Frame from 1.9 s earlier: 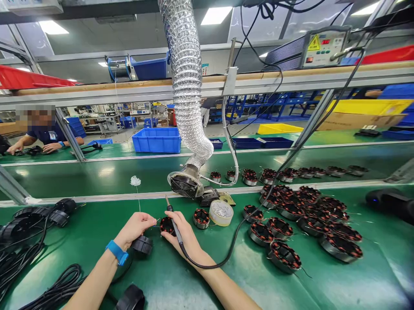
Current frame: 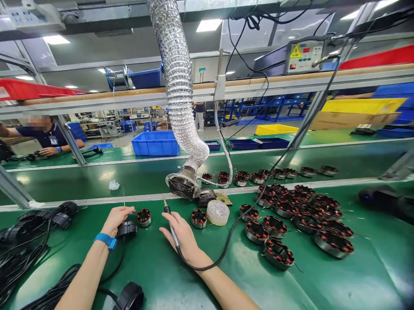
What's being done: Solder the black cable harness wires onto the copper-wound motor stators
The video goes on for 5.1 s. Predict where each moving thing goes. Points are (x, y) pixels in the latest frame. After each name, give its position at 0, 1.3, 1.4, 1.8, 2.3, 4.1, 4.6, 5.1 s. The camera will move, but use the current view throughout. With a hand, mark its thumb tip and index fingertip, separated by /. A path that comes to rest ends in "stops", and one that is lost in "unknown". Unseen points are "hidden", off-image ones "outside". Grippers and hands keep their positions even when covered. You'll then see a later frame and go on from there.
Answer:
soldering iron: (173, 231) (171, 225) (171, 224) (171, 224) (169, 225) hidden (235, 225) (248, 237)
solder wire: (124, 197) (141, 218) (140, 218) (139, 215) (133, 220) (166, 198) stops
copper-wound stator: hidden hidden hidden hidden hidden (160, 182) (158, 186) (185, 224)
left hand: (137, 206)/(135, 212) (156, 221)/(163, 242) (157, 222)/(163, 242) (155, 221)/(161, 240) (163, 225)/(162, 241) (158, 186)/(156, 176) (160, 187)/(157, 186) (185, 232)/(183, 224)
right hand: (163, 229)/(162, 215) (165, 231)/(163, 223) (165, 231)/(163, 224) (165, 232)/(165, 227) (167, 231)/(164, 227) unknown

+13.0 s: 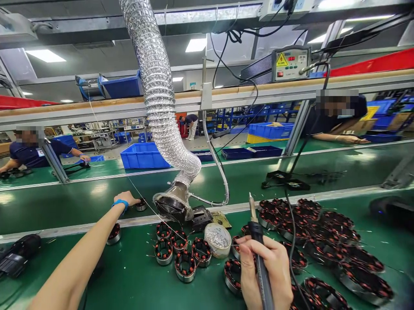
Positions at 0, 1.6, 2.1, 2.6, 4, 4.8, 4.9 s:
soldering iron: (259, 254) hidden (247, 261) (242, 283) outside outside outside
solder wire: (158, 217) hidden (152, 218) (152, 218) (77, 271) (78, 264) (79, 263)
left hand: (141, 200)/(132, 199) (157, 201)/(154, 197) (148, 201)/(151, 194) unknown

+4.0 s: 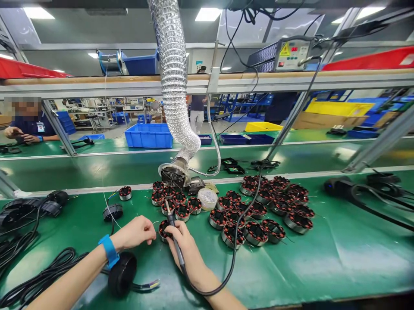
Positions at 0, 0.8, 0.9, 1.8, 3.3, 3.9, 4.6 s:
soldering iron: (175, 238) (177, 233) (177, 233) (175, 233) (164, 218) (152, 212) (155, 217)
solder wire: (109, 209) (109, 206) (109, 205) (112, 205) (105, 193) (104, 193) (102, 200)
black cable harness with round cap: (122, 274) (122, 274) (122, 274) (122, 274) (128, 231) (123, 241) (124, 242)
left hand: (158, 233)/(155, 242) (162, 225)/(159, 231) (162, 222)/(160, 228) (162, 230)/(160, 239) (138, 205)/(139, 217) (139, 216)/(140, 224) (140, 215)/(140, 220)
right hand: (173, 237)/(164, 231) (172, 237)/(166, 226) (171, 237)/(167, 225) (169, 238)/(164, 226) (155, 222)/(152, 212) (144, 213)/(140, 209) (144, 214)/(145, 209)

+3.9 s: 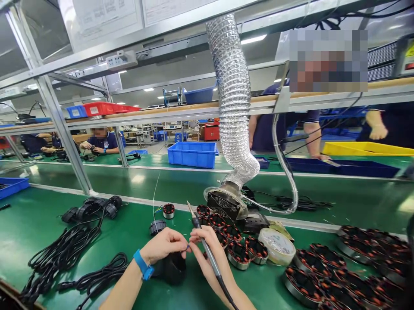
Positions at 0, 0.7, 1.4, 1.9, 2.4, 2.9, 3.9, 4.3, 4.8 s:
soldering iron: (204, 244) (209, 251) (214, 253) (208, 246) (210, 257) (245, 262) (237, 263) stops
solder wire: (154, 207) (151, 214) (156, 216) (157, 219) stops
black cable harness with round cap: (173, 268) (172, 270) (176, 271) (174, 278) (176, 281) (176, 276) stops
left hand: (191, 244)/(190, 254) (191, 243)/(190, 249) (193, 244)/(190, 252) (198, 249)/(193, 258) (198, 254)/(192, 263) (199, 253)/(195, 259) (196, 251)/(194, 258) stops
right hand: (195, 242)/(192, 236) (195, 243)/(197, 237) (198, 246)/(200, 237) (196, 242)/(194, 231) (201, 255)/(193, 246) (229, 243)/(218, 249) (226, 247)/(214, 256) stops

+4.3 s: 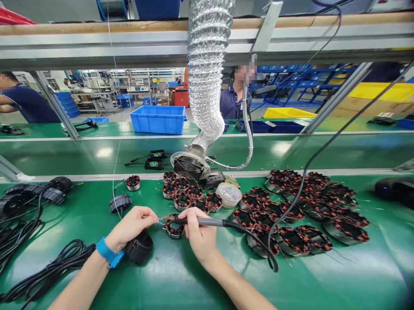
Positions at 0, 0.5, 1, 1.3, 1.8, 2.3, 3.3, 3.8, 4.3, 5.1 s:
soldering iron: (199, 221) (198, 223) (198, 222) (197, 223) (184, 224) (172, 224) (169, 226) (169, 225) (175, 223) (190, 223)
black cable harness with round cap: (138, 247) (138, 247) (139, 247) (138, 248) (139, 248) (140, 249) (138, 253) (137, 254) stops
left hand: (159, 219)/(157, 226) (160, 218)/(157, 225) (160, 218)/(157, 224) (159, 218)/(158, 224) (160, 218)/(157, 225) (164, 219)/(160, 228) (165, 226)/(162, 230) (164, 232)/(155, 233) (162, 223)/(157, 230) (163, 224)/(157, 232)
right hand: (189, 209)/(178, 219) (187, 211)/(177, 220) (188, 210)/(178, 219) (186, 210)/(175, 217) (172, 215)/(165, 208) (168, 220)/(157, 210) (167, 228)/(152, 217) (167, 228)/(153, 217) (168, 225)/(160, 215) (176, 215)/(171, 211)

